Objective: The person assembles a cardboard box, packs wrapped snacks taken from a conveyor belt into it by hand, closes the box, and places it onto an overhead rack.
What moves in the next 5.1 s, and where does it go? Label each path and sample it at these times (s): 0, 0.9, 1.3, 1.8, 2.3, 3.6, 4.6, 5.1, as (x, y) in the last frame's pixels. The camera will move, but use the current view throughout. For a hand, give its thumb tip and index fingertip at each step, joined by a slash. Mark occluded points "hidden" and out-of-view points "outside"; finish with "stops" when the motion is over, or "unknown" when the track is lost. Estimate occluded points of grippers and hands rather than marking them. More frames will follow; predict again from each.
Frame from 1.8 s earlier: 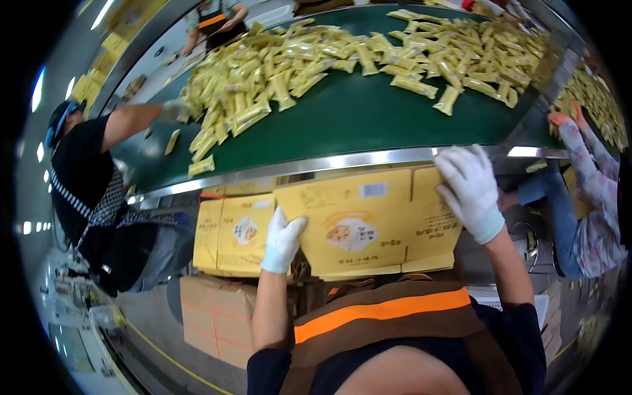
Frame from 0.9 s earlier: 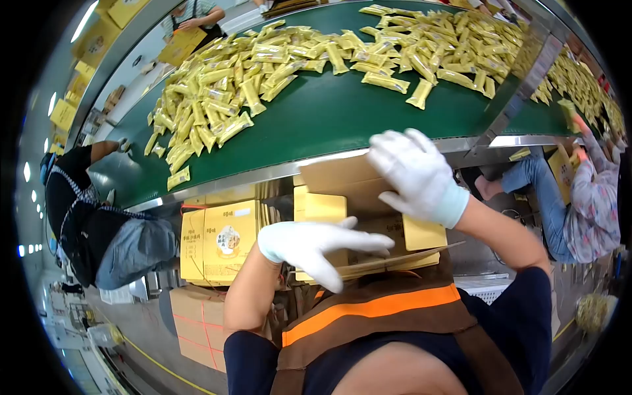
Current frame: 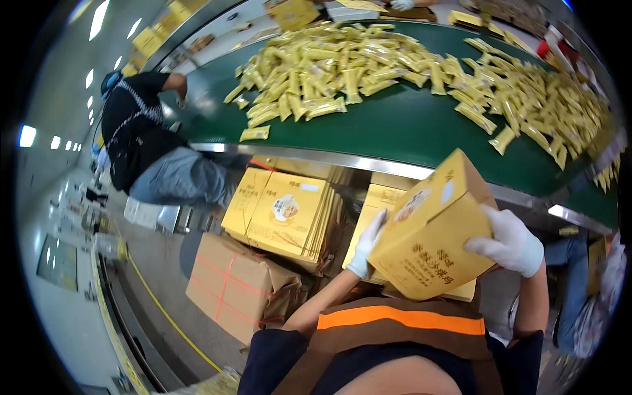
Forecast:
yellow cardboard box: (433, 229) (428, 233) (418, 235) (418, 235) (437, 235) (456, 237) stops
bunch of yellow snack packets: hidden hidden hidden hidden hidden (488, 167) (498, 109) (480, 130)
bunch of yellow snack packets: hidden hidden hidden hidden hidden (445, 143) (424, 124) (428, 135)
left hand: (381, 215)/(377, 202) (415, 234)/(415, 198) (295, 129)/(270, 126) (383, 119)/(378, 108) (430, 236)/(445, 217) (436, 153)/(440, 135) (423, 123)/(418, 115) (424, 146)/(421, 120)
right hand: (465, 251)/(462, 222) (454, 255)/(467, 219) (540, 127)/(550, 132) (463, 108)/(461, 101) (465, 258)/(473, 251) (495, 174)/(496, 159) (490, 103)/(487, 110) (482, 147)/(483, 126)

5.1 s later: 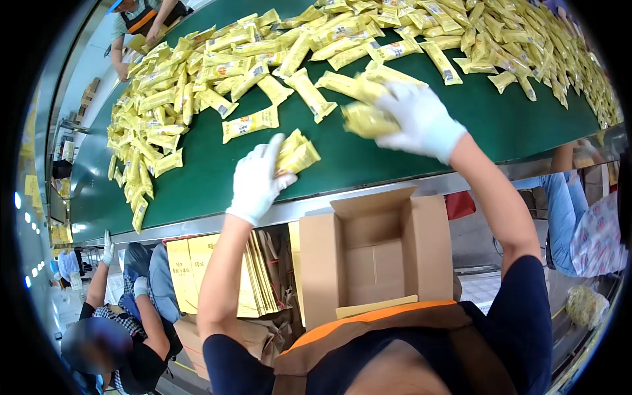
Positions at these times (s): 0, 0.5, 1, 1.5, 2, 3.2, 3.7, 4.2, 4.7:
bunch of yellow snack packets: (373, 114) (403, 70) (438, 134) (457, 129) (464, 122) (385, 292) (393, 288) (401, 288) (404, 282)
bunch of yellow snack packets: (294, 155) (268, 134) (264, 142) (328, 120) (332, 117) (408, 233) (408, 229) (411, 228) (405, 227)
left hand: (294, 175)/(277, 137) (270, 159)/(257, 121) (274, 164)/(249, 121) (343, 137)/(321, 88) (336, 144)/(327, 96) (402, 264)/(428, 220) (407, 253)/(422, 217) (400, 262)/(422, 216) (404, 248)/(406, 231)
right hand: (382, 140)/(377, 105) (392, 91)/(393, 78) (445, 158)/(449, 117) (463, 152)/(471, 113) (470, 147)/(475, 103) (397, 305)/(376, 290) (403, 314)/(397, 277) (405, 314)/(399, 277) (429, 293)/(425, 283)

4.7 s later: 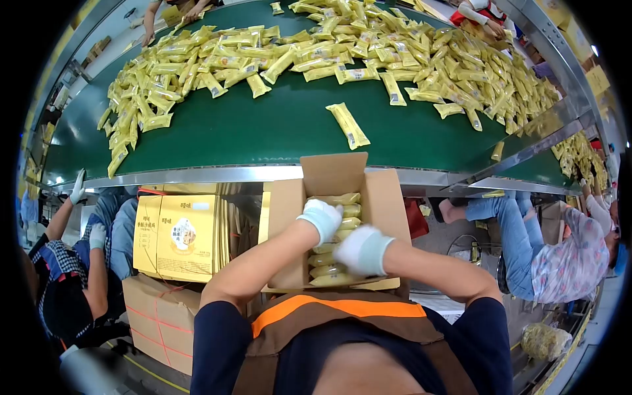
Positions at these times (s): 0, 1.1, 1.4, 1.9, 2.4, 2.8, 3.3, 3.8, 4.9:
bunch of yellow snack packets: (331, 262) (349, 252) stops
bunch of yellow snack packets: (338, 213) (354, 205) stops
bunch of yellow snack packets: hidden (368, 91) (393, 112) (395, 106) (388, 125) (401, 125) (437, 128) (463, 172) (423, 139)
bunch of yellow snack packets: hidden hidden hidden (334, 109) (311, 131) (316, 132) (316, 135) (315, 139) (311, 139)
left hand: (333, 226)/(337, 214) (291, 111)/(296, 94) (283, 121)/(287, 111) (328, 127)/(334, 101) (304, 147)/(307, 121) (309, 139)/(309, 122) (307, 146)/(309, 127) (305, 153)/(311, 129) (303, 155)/(305, 124)
right hand: (352, 268)/(349, 261) (358, 104)/(350, 83) (381, 110)/(384, 109) (395, 118)/(403, 111) (389, 131)/(398, 123) (398, 131)/(404, 124) (432, 145)/(445, 127) (468, 186)/(472, 186) (422, 152)/(432, 129)

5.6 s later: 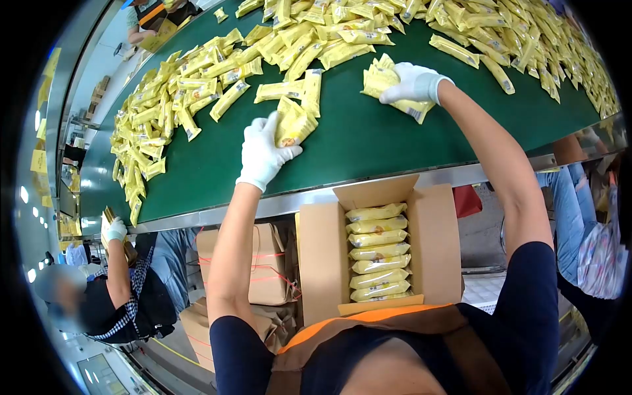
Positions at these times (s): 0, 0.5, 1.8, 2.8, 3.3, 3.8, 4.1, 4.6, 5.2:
bunch of yellow snack packets: (393, 87) (412, 127) (367, 268) (402, 271) stops
bunch of yellow snack packets: (292, 123) (301, 102) (346, 176) (398, 230) (401, 221) stops
bunch of yellow snack packets: (279, 92) (279, 92) (279, 92) (279, 92) (290, 108) (348, 120) (387, 126) (337, 139) (299, 151)
bunch of yellow snack packets: hidden hidden (351, 63) (351, 63) (323, 80) (425, 130) (430, 139) (329, 77) (413, 98)
left hand: (298, 150)/(274, 115) (321, 101)/(288, 79) (343, 260)/(359, 159) (380, 264)/(394, 246) (295, 119)/(282, 99) (344, 138)/(335, 110) (366, 145)/(377, 109) (331, 152)/(323, 129) (307, 163)/(284, 133)
right hand: (384, 99)/(396, 80) (423, 153)/(421, 114) (385, 291)/(359, 274) (405, 222)/(388, 211) (336, 82)/(331, 54) (435, 136)/(423, 108) (442, 145)/(438, 123) (313, 77)/(326, 72) (399, 68)/(389, 86)

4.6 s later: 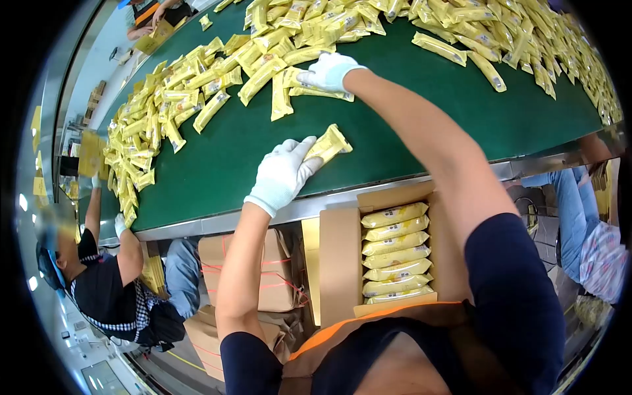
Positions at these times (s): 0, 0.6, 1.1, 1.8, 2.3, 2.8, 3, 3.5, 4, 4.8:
yellow cardboard box: hidden hidden hidden (400, 239) (400, 239) (400, 239) (395, 237) (381, 230) (387, 258) (424, 260)
bunch of yellow snack packets: (324, 147) (284, 165) (431, 248) (421, 296) hidden hidden hidden hidden hidden hidden
bunch of yellow snack packets: (314, 81) (402, 104) (396, 298) (396, 338) hidden hidden hidden hidden hidden hidden
left hand: (318, 162)/(309, 137) (292, 176)/(266, 146) (407, 262)/(422, 215) (313, 238)/(322, 222) (374, 260)/(369, 238) (363, 252)/(346, 229) (343, 256)/(316, 235) (323, 312)/(296, 270) (328, 310)/(318, 287) outside/(426, 344)
right hand: (298, 82)/(312, 76) (385, 71)/(376, 89) (395, 301)/(379, 285) (456, 299)/(453, 298) unknown

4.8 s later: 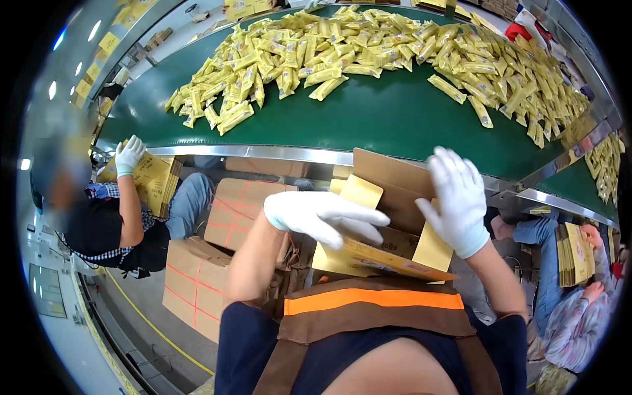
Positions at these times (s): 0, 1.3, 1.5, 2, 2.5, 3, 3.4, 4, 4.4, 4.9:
yellow cardboard box: (397, 219) (375, 212) (380, 212) (397, 223) stops
bunch of yellow snack packets: hidden hidden hidden hidden hidden hidden hidden (425, 136) (368, 115) (367, 125)
bunch of yellow snack packets: hidden hidden hidden hidden hidden hidden (421, 91) (468, 141) (449, 128) (464, 140)
left hand: (343, 248)/(384, 212) (362, 213)/(366, 175) (363, 218)/(355, 182) (322, 126)/(300, 100) (319, 94)/(313, 84) (381, 114)/(368, 87) (402, 116)/(397, 101) (410, 142)/(422, 123) (355, 121)/(365, 100) (361, 138)/(361, 111)
right hand: (424, 208)/(426, 179) (393, 242)/(401, 229) (404, 235)/(410, 216) (466, 154)/(469, 139) (444, 73)/(454, 69) (454, 61)/(465, 55) (422, 97)/(419, 76) (471, 145)/(471, 135) (452, 136)/(454, 126) (462, 157)/(468, 130)

